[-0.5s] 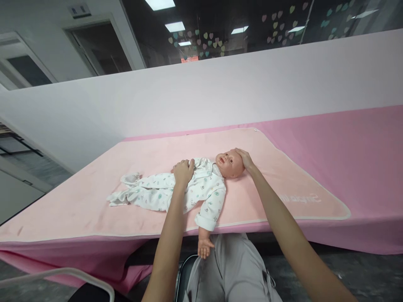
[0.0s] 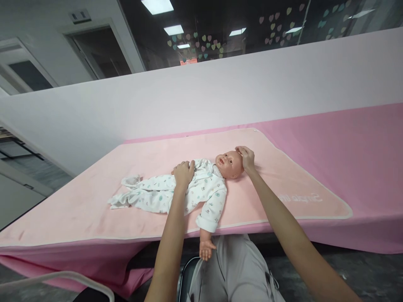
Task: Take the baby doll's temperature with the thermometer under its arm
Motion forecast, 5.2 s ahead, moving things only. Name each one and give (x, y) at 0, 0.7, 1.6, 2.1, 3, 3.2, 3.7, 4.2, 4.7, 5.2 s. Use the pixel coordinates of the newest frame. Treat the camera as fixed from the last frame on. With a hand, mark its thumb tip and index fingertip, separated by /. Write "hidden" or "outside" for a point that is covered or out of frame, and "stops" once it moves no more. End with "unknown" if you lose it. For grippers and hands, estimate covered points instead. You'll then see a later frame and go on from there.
glass thermometer with blue end: hidden hidden hidden hidden (216, 161) (209, 158) (203, 160) (203, 163) (238, 175) (245, 189)
left hand: (193, 162)/(191, 168) (193, 162)/(191, 167) (210, 175)/(210, 168) (194, 159)/(195, 168) (207, 170)/(206, 172) (205, 171)/(204, 160) (191, 164)/(191, 161) (196, 168)/(194, 163) (209, 171)/(211, 167) (206, 169)/(208, 166)

